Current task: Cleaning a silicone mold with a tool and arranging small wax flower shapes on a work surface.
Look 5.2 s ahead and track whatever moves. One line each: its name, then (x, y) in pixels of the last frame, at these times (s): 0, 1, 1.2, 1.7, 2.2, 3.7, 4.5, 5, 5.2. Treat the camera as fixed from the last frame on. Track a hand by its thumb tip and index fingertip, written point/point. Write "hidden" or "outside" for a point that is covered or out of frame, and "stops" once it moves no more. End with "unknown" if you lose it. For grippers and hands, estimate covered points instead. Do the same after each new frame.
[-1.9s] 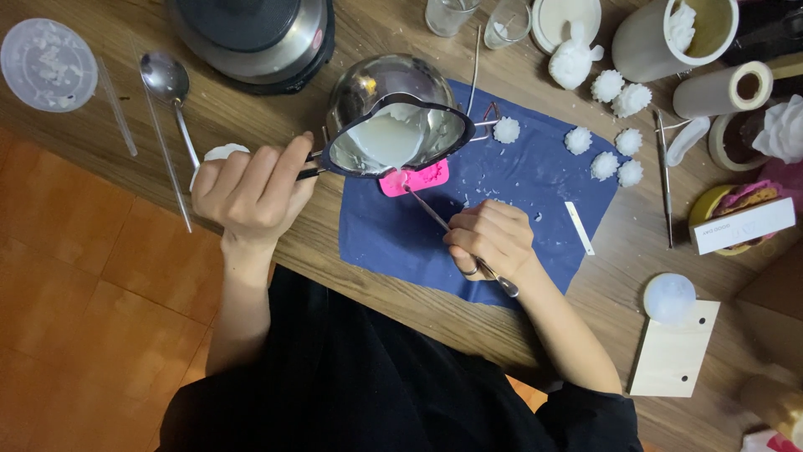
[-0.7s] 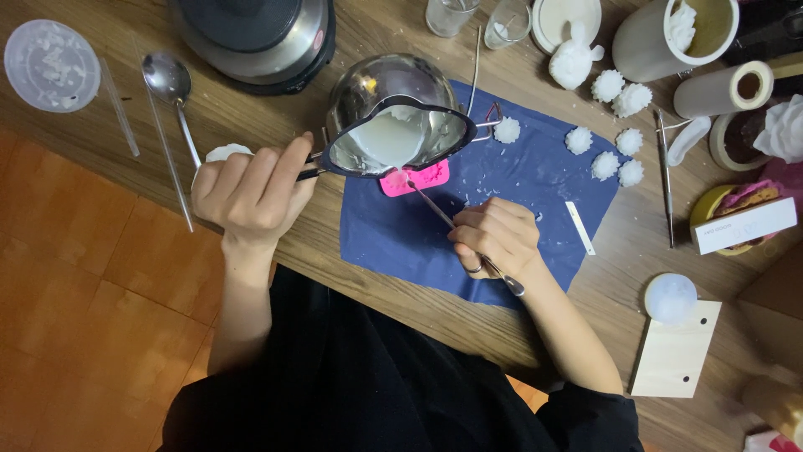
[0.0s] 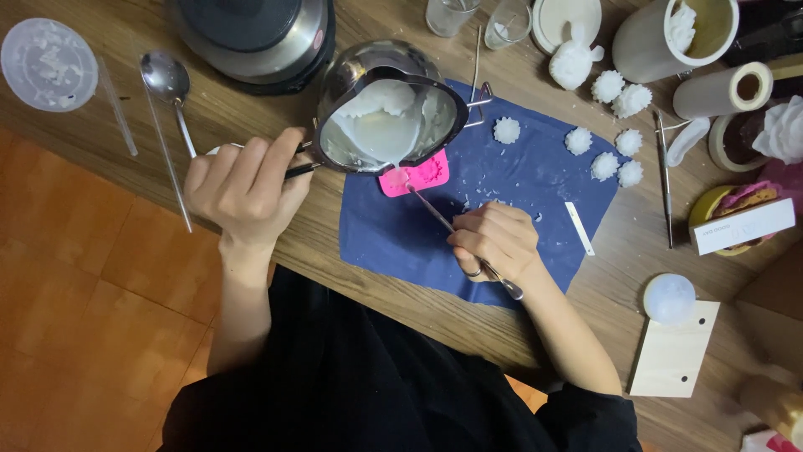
thin metal spatula tool: (463, 241) (465, 230) (470, 231) (471, 228) (467, 222) (454, 235) (448, 239) (439, 231) (439, 231)
right hand: (459, 253)/(451, 243) (462, 238)/(455, 230) (465, 239)/(458, 231) (468, 235)/(459, 227) (462, 229)/(454, 222) (448, 241)/(442, 235) (441, 249)/(435, 240) (430, 242)/(426, 232) (431, 241)/(427, 231)

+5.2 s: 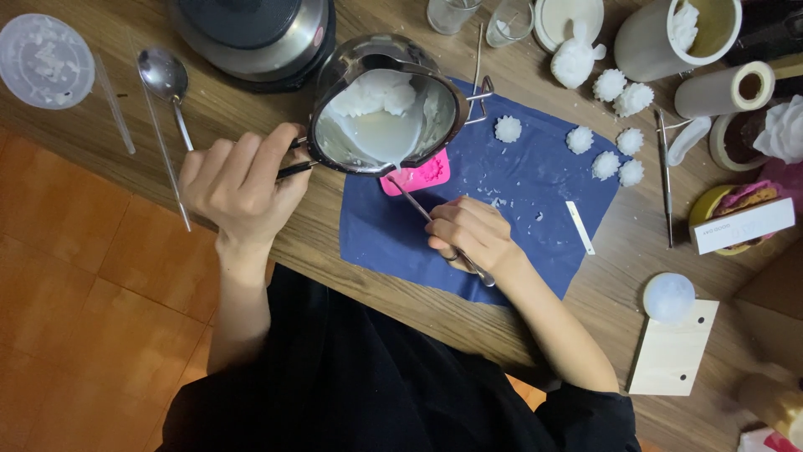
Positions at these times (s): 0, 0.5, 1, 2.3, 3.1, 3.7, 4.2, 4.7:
steel melting pot with black handle: (386, 104) (385, 103) (384, 103) (384, 103) (379, 101) (380, 101) (383, 102) (421, 110)
thin metal spatula tool: (440, 231) (451, 223) (443, 232) (454, 220) (459, 216) (462, 218) (488, 216) (505, 231)
left hand: (283, 134)/(291, 136) (283, 131)/(290, 136) (281, 132)/(289, 137) (283, 129)/(288, 135) (276, 132)/(284, 137) (277, 135)/(284, 134) (281, 138)/(286, 135) (309, 139)/(330, 140)
right hand: (432, 241)/(428, 230) (442, 234)/(436, 221) (437, 243)/(429, 231) (445, 233)/(439, 220) (454, 227)/(442, 213) (458, 227)/(449, 217) (477, 223)/(466, 210) (498, 236)/(488, 229)

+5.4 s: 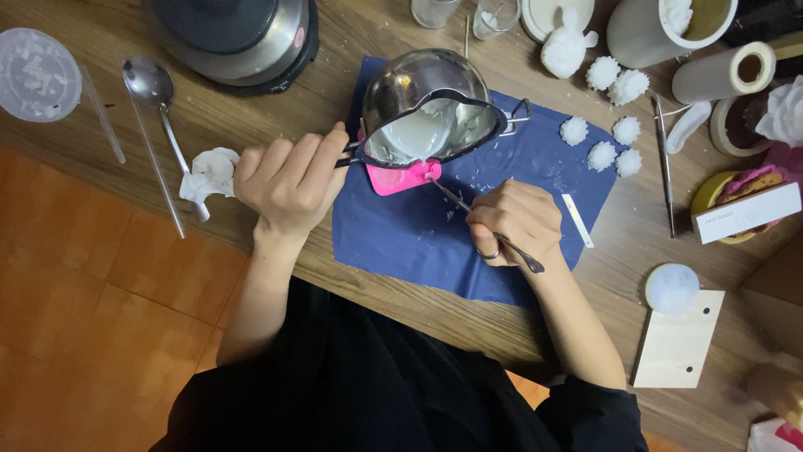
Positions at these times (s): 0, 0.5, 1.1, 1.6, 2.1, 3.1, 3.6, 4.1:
steel melting pot with black handle: (429, 109) (429, 109) (435, 108) (433, 109) (430, 108) (429, 105) (413, 90) (287, 56)
left hand: (326, 124)/(339, 138) (321, 122)/(337, 141) (325, 123)/(340, 143) (324, 122)/(337, 142) (323, 122)/(337, 142) (321, 122)/(332, 141) (308, 121)/(323, 116) (207, 106)/(205, 88)
right hand: (479, 231)/(469, 222) (477, 232)/(469, 223) (479, 231)/(472, 223) (480, 233)/(472, 224) (481, 234)/(471, 225) (483, 234)/(475, 225) (482, 229)/(473, 223) (500, 229)/(485, 217)

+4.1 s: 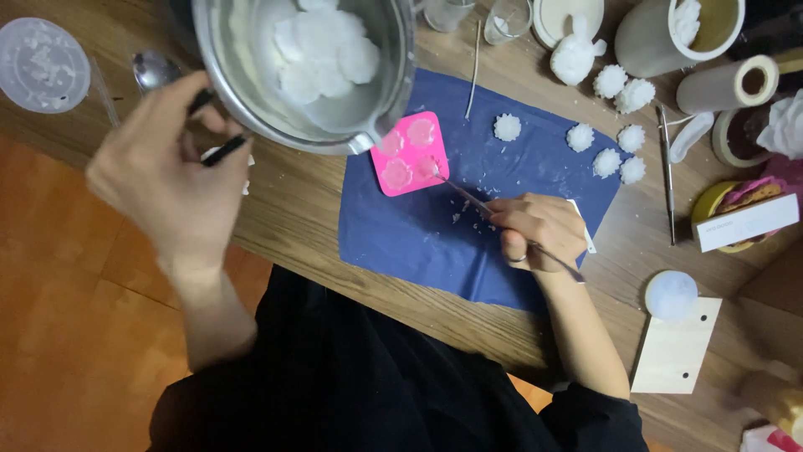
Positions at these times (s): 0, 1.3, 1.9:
steel melting pot with black handle: (305, 56) (212, 2) (165, 42)
thin metal spatula tool: (508, 227) (518, 146) (539, 177)
left hand: (224, 103)/(224, 86) (174, 36)/(110, 34) (439, 125)/(441, 133)
right hand: (512, 234)/(494, 221) (520, 147)/(517, 140) (538, 166)/(545, 172)

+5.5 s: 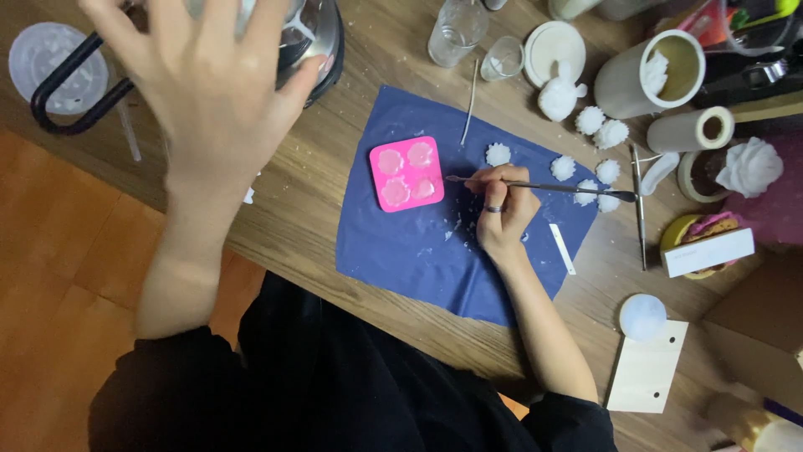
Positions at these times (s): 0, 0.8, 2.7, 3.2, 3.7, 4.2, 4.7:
steel melting pot with black handle: (238, 19) (239, 13) hidden (238, 37) stops
thin metal spatula tool: (541, 187) (543, 191) (542, 195) (527, 192) (525, 191) (519, 199) (526, 196)
left hand: (324, 25)/outside outside/(279, 9) unknown
right hand: (500, 183)/(488, 177) (501, 186)/(487, 182) (497, 185)/(482, 184) (484, 186)/(467, 186) (480, 186)/(465, 188) (472, 189)/(459, 189) (480, 192)/(463, 190)

